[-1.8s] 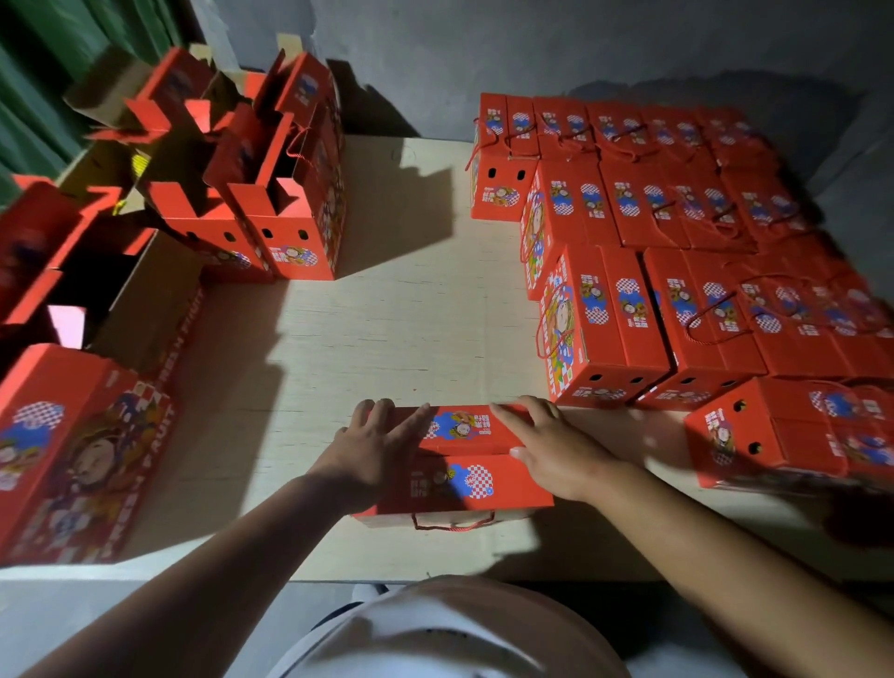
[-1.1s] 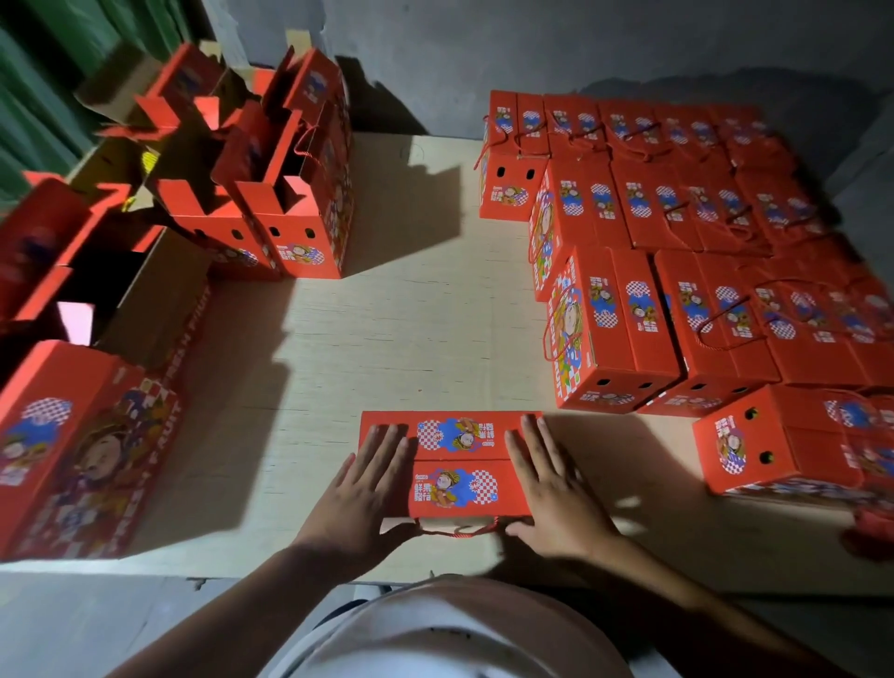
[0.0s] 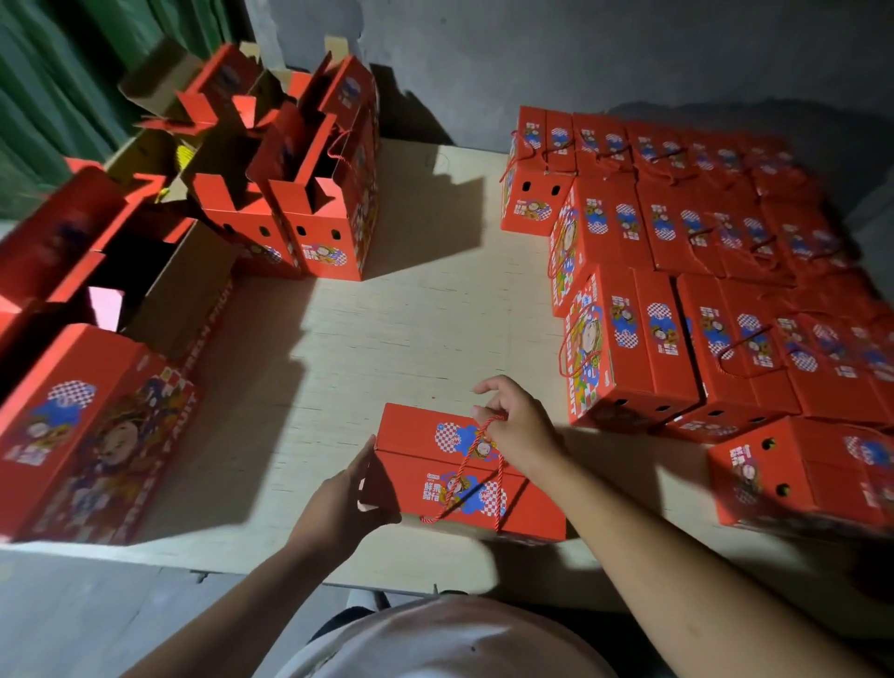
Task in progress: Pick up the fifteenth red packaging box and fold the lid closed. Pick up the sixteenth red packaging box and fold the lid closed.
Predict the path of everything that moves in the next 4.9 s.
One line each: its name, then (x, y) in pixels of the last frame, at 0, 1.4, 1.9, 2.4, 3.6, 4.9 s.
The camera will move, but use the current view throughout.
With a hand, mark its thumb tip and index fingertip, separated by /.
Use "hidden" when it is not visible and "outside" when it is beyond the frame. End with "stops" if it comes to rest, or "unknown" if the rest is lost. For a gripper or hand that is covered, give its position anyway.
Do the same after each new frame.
red fruit gift box: (465, 475) (472, 454) (483, 403) hidden hidden (538, 240)
left hand: (394, 522)/(382, 432) (469, 548)/(455, 447) (463, 474)/(467, 401) unknown
right hand: (475, 411)/(475, 396) (506, 595)/(482, 493) (493, 509)/(485, 429) unknown

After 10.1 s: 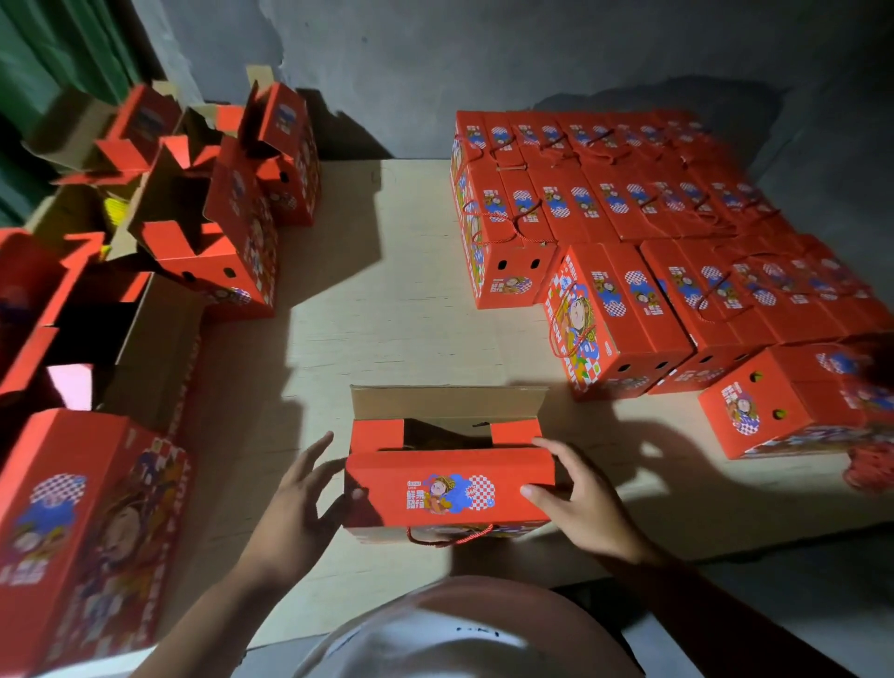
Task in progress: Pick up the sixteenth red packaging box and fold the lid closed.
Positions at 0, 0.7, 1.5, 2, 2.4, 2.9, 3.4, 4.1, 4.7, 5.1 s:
left hand: (358, 491)/(356, 457) (388, 541)/(389, 456) (389, 528)/(391, 453) (388, 529)/(372, 459) (359, 493)/(376, 463) (368, 467)/(352, 392) (392, 479)/(360, 413) (410, 459)/(416, 405) (362, 443)/(368, 434) (367, 444)/(375, 438)
right hand: (526, 488)/(532, 442) (512, 525)/(523, 448) (514, 526)/(515, 459) (512, 524)/(519, 458) (528, 491)/(518, 457) (511, 460)/(535, 395) (509, 464)/(522, 427) (502, 457)/(495, 409) (526, 440)/(521, 434) (524, 445)/(518, 444)

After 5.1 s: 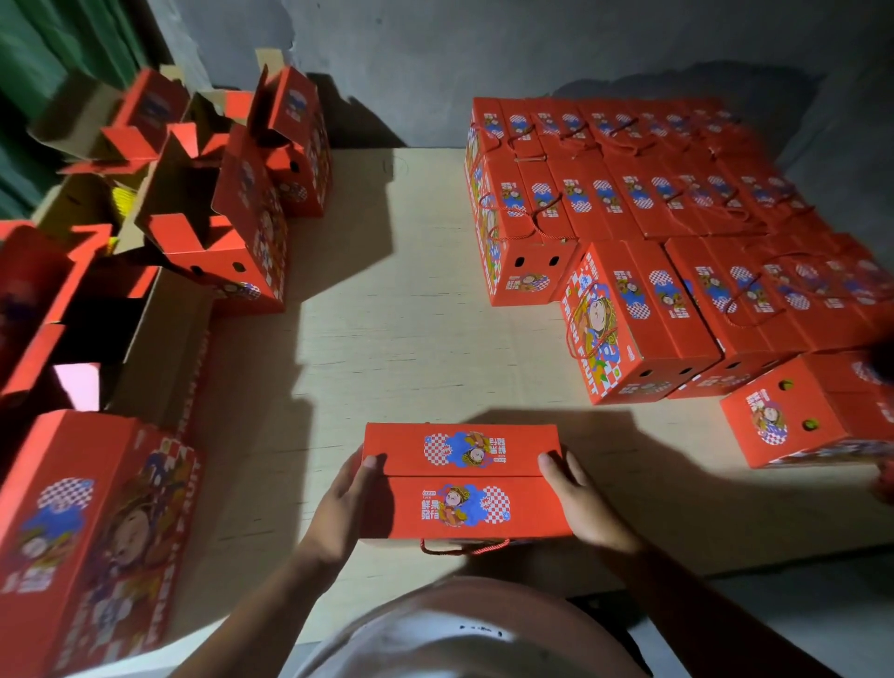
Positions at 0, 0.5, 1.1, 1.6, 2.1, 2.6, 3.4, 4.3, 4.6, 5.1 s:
red fruit gift box: (464, 482) (463, 484) (461, 481) (461, 449) (480, 448) (492, 453) (557, 471) (536, 463) (540, 439) (552, 346)
left hand: (380, 453)/(388, 444) (379, 473)/(393, 501) (411, 515)/(411, 520) (419, 451)/(374, 439) (444, 404)/(421, 373) (496, 398)/(519, 332) (598, 422)/(618, 378) (559, 586)/(511, 451) (551, 539)/(522, 423) (581, 412)/(550, 336)
right hand: (542, 455)/(536, 452) (521, 415)/(524, 425) (466, 412)/(462, 379) (517, 445)/(496, 427) (517, 437)/(514, 407) (515, 350)/(508, 343) (585, 392)/(592, 365) (565, 636)/(566, 545) (565, 604)/(566, 514) (586, 404)/(576, 357)

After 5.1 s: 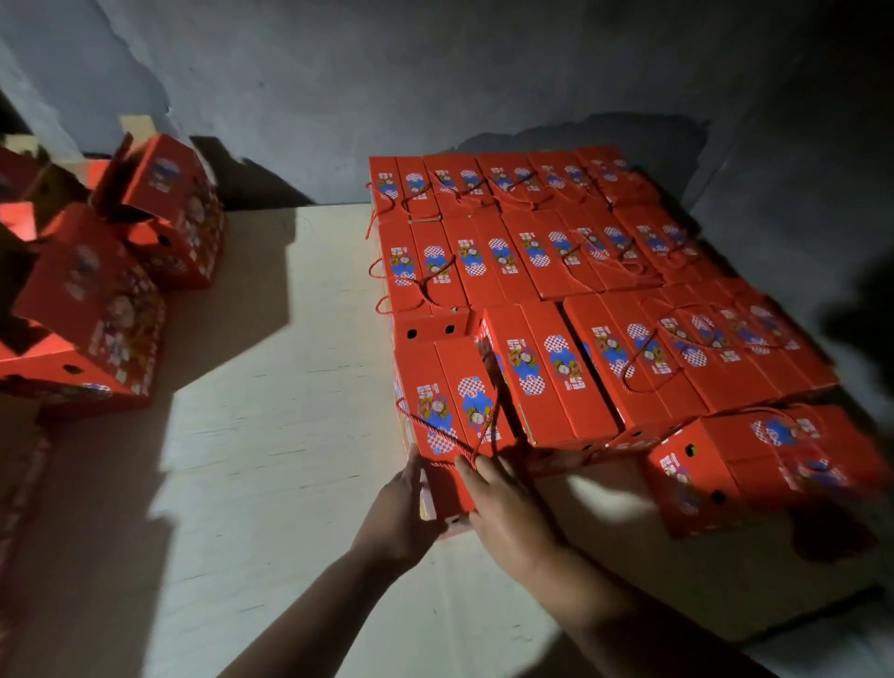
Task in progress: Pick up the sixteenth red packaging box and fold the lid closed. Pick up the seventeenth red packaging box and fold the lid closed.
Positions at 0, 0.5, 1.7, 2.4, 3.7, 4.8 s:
red fruit gift box: (450, 426) (454, 391) (466, 395) stops
left hand: (464, 522)/(427, 431) (453, 469)/(423, 391) (205, 558)/(169, 505) outside outside outside
right hand: (471, 509)/(459, 452) (475, 453)/(466, 402) (386, 515)/(381, 487) (302, 567)/(293, 550) (336, 567)/(323, 556) (336, 574)/(326, 561)

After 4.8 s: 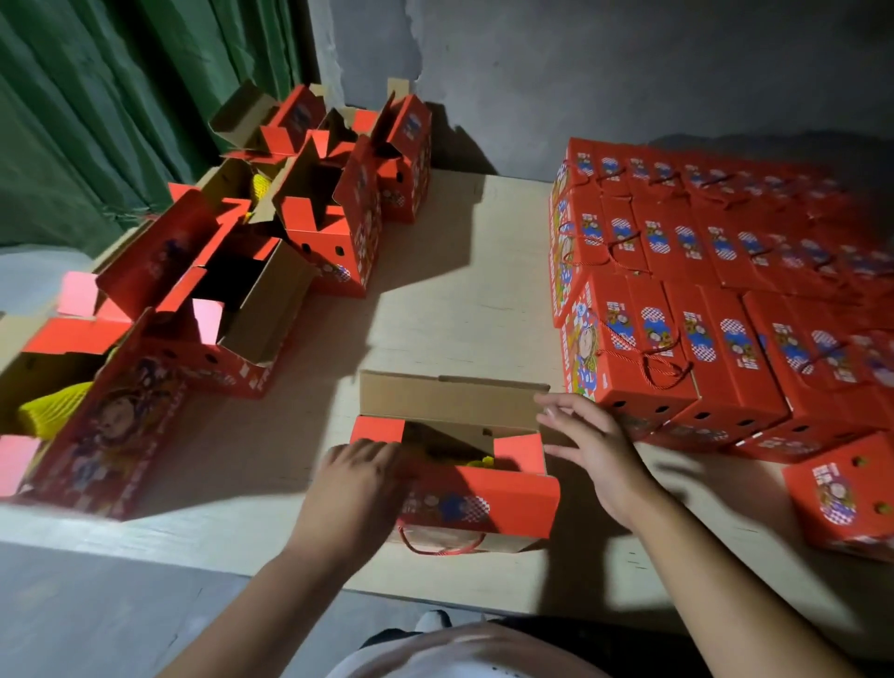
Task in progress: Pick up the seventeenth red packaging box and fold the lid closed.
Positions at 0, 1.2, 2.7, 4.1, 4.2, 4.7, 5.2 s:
left hand: (410, 483)/(410, 466) (404, 529)/(403, 450) (505, 473)/(509, 479) (389, 396)/(383, 384) (391, 401)/(388, 408) (405, 464)/(410, 409) (420, 467)/(412, 407)
right hand: (552, 412)/(541, 404) (512, 548)/(512, 469) (527, 533)/(526, 481) (528, 511)/(522, 482) (526, 511)/(522, 485) (522, 485)/(540, 452) (509, 468)/(502, 423)

